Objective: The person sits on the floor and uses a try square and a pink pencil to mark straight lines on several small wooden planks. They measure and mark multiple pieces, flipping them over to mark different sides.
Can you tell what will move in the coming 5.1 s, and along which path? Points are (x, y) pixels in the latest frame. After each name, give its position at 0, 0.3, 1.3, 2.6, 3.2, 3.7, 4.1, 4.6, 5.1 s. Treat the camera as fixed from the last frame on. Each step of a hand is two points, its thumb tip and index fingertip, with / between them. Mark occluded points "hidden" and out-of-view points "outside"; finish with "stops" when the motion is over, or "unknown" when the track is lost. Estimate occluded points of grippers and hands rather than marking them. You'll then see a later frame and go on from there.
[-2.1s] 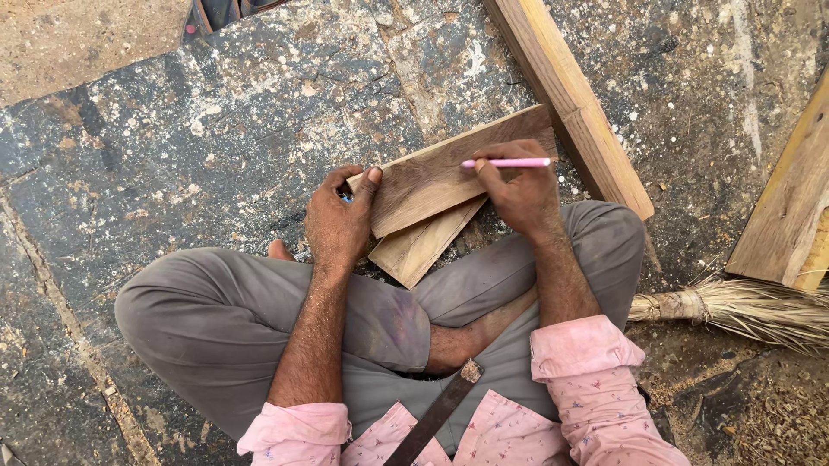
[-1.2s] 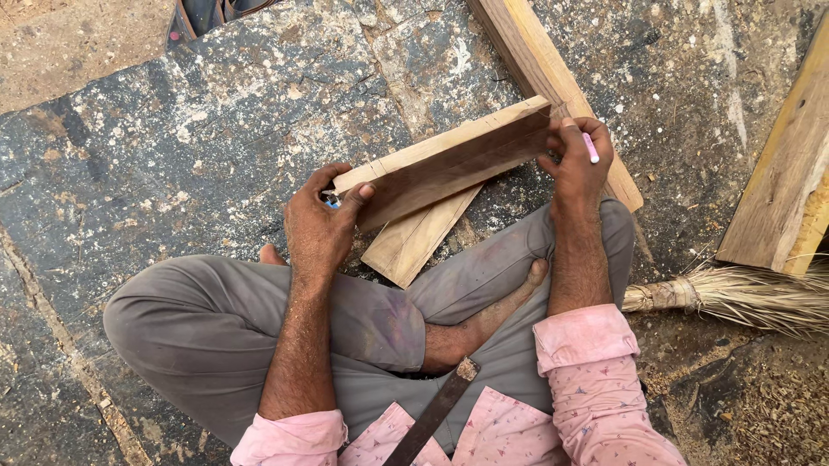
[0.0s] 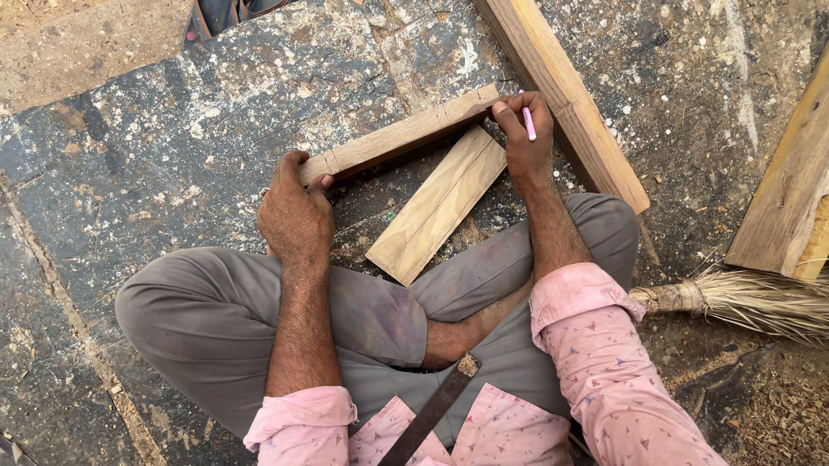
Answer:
wooden plank with one dark face: (399, 136) (399, 138) (461, 318) (496, 297) (507, 298) (507, 298) (507, 298) (503, 310) (498, 303)
pink pencil: (528, 123) (522, 123) (597, 322) (628, 300) (464, 421) (479, 427) (598, 384) (599, 367) (595, 315)
dark metal try square: (425, 419) (425, 419) (425, 419) (425, 419) (418, 432) (414, 459) (519, 305) (533, 279) (535, 272)
white and blue tape measure: hidden hidden hidden (272, 392) (310, 296) (333, 237) (338, 225) stops
left hand: (325, 175)/(301, 157) (331, 186)/(300, 159) (368, 325)/(348, 311) (316, 355)/(302, 351) (361, 203)/(335, 203) (365, 199)/(346, 185) (442, 284)/(446, 254) (484, 280)/(494, 238) (490, 304)/(501, 251)
right hand: (500, 107)/(510, 108) (493, 107)/(501, 103) (563, 307)/(581, 304) (592, 280)/(610, 281) (462, 432)/(466, 421) (461, 436)/(475, 436) (573, 355)/(582, 375) (549, 344)/(573, 341) (551, 313)/(566, 301)

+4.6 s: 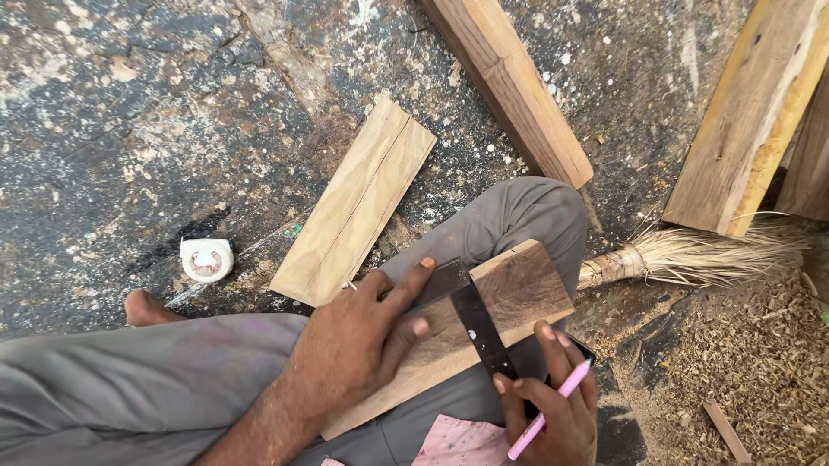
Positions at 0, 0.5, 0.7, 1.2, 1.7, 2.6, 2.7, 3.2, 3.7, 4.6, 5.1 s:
pink pencil: (551, 409) (549, 367) (554, 347) (569, 339) (576, 340) (558, 337) (556, 338) (554, 336) (554, 339) (543, 334) (540, 336)
dark metal try square: (477, 324) (481, 328) (487, 323) (492, 328) (490, 332) (492, 335) (492, 334) (493, 336) (485, 339) (489, 335) (488, 330)
left hand: (417, 326)/(427, 265) (427, 341)/(436, 276) (434, 338)/(436, 273) (432, 340)/(440, 275) (427, 344)/(433, 282) (433, 344)/(442, 281) (433, 342)/(441, 279) (416, 353)/(440, 282) (419, 355)/(435, 289) (420, 350)/(435, 284) (427, 340)/(436, 278)
right hand: (496, 378)/(523, 380) (499, 365)/(515, 342) (548, 344)/(529, 314) (542, 326)/(551, 309) (548, 326)/(558, 305) (526, 320)/(536, 299) (523, 320)/(533, 298) (521, 319)/(532, 300) (524, 323)/(535, 307) (512, 323)/(518, 299) (507, 321)/(514, 298)

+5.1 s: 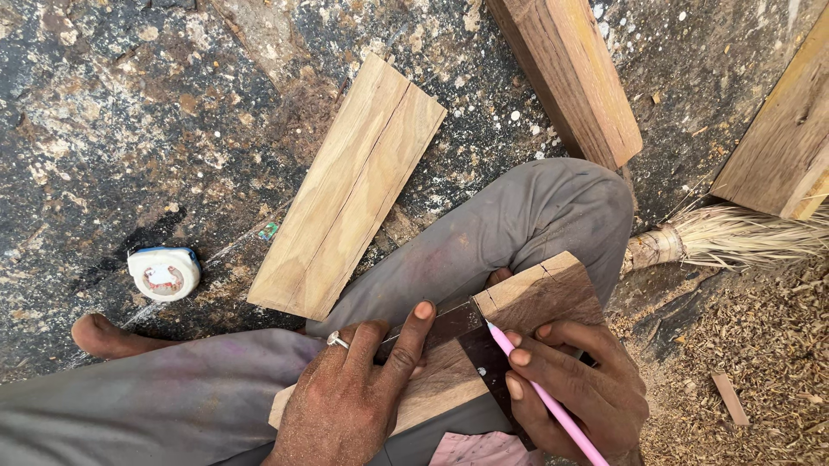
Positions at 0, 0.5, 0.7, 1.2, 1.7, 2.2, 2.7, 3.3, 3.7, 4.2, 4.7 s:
wooden plank with one dark face: (438, 360) (435, 359) (436, 369) (431, 397) (398, 423) (411, 394) (397, 389) (400, 385) (397, 387) (397, 375) (394, 380)
pink pencil: (548, 396) (591, 454) (614, 444) (545, 413) outside (485, 456) (445, 454) (430, 446) (428, 445) (432, 438) (423, 443)
dark metal try square: (484, 360) (483, 362) (485, 370) (380, 424) (386, 430) (366, 424) (372, 417) (373, 418) (373, 416) (374, 407) (368, 409)
left hand: (414, 370)/(425, 305) (410, 365)/(419, 301) (413, 369)/(422, 304) (309, 426)/(321, 348) (343, 358)/(375, 356) (391, 343)/(425, 302) (395, 355)/(431, 309) (399, 348)/(432, 307) (401, 345)/(433, 300) (399, 335)/(432, 293) (396, 341)/(431, 301)
right hand: (508, 366)/(519, 345) (558, 426)/(560, 426) (575, 415)/(584, 384) (492, 401)/(513, 374) (439, 462)/outside (437, 415)/(459, 443) (397, 424)/(412, 423) (387, 412)/(394, 412) (382, 410)/(392, 414) (386, 405)/(396, 408) (377, 412)/(386, 413)

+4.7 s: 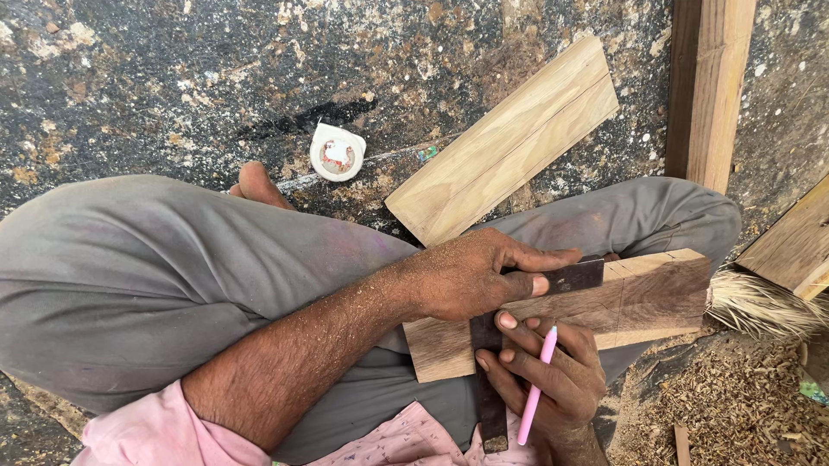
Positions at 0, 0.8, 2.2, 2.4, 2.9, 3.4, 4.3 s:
pink pencil: (538, 384) (537, 382) (499, 394) (489, 395) (487, 449) (543, 440) (640, 407)
right hand: (481, 353)/(508, 351) (479, 351)/(508, 351) (476, 360)/(489, 346) (471, 357)/(477, 342) (476, 423)/(481, 414) (516, 403)/(525, 393) (606, 390)/(607, 361)

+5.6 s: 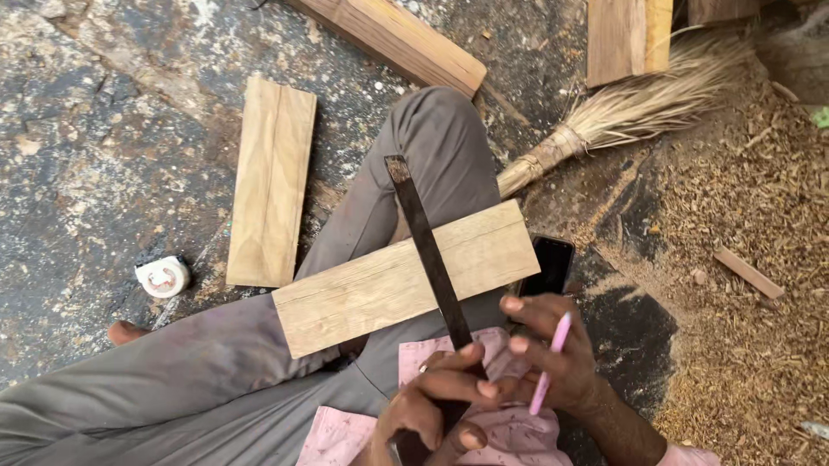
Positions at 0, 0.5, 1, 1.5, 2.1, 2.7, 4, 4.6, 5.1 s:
wooden plank with one dark face: (407, 278) (414, 289) (404, 291) (398, 292) (402, 296) (397, 298) (436, 269) (445, 282) (417, 277)
pink pencil: (551, 364) (485, 362) (490, 339) (492, 338) (499, 343) (482, 294) (543, 301) (547, 336) (476, 283)
dark metal try square: (443, 298) (433, 268) (425, 259) (423, 257) (425, 255) (424, 249) (282, 337) (442, 241) (435, 225)
left hand: (482, 426)/(435, 432) (393, 373)/(414, 345) (399, 358)/(444, 313) (401, 357)/(449, 314) (398, 363)/(451, 318) (398, 365)/(451, 319) (290, 432)/(305, 389) (422, 294)/(407, 274) (411, 283)/(410, 270)
right hand: (488, 384)/(512, 340) (466, 351)/(455, 337) (455, 335)/(458, 313) (455, 332)/(460, 313) (460, 341)/(469, 316) (461, 282)/(465, 269) (484, 327)/(524, 300) (500, 334)/(529, 320) (440, 282)/(453, 265)

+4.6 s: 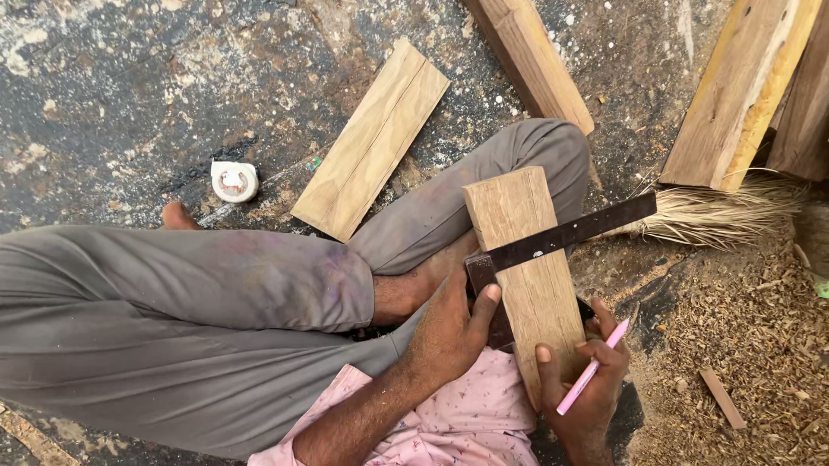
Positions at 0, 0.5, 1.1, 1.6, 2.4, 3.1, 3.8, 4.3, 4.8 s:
wooden plank with one dark face: (531, 285) (522, 276) (522, 271) (522, 266) (524, 265) stops
pink pencil: (593, 366) (568, 297) (533, 296) (537, 296) (537, 295) (537, 293) (556, 206) (540, 194) (650, 172)
dark metal try square: (534, 246) (531, 228) (529, 224) stops
left hand: (498, 287)/(481, 263) (490, 273)/(483, 260) (489, 272)/(484, 277) (497, 264)/(489, 252) stops
right hand: (543, 349)/(583, 346) (523, 283)/(551, 273) (500, 278)/(514, 275) (507, 278)/(519, 275) (506, 277)/(517, 270) (503, 275)/(516, 270) (518, 223)/(512, 213) (500, 211)/(502, 203) (589, 178)/(594, 172)

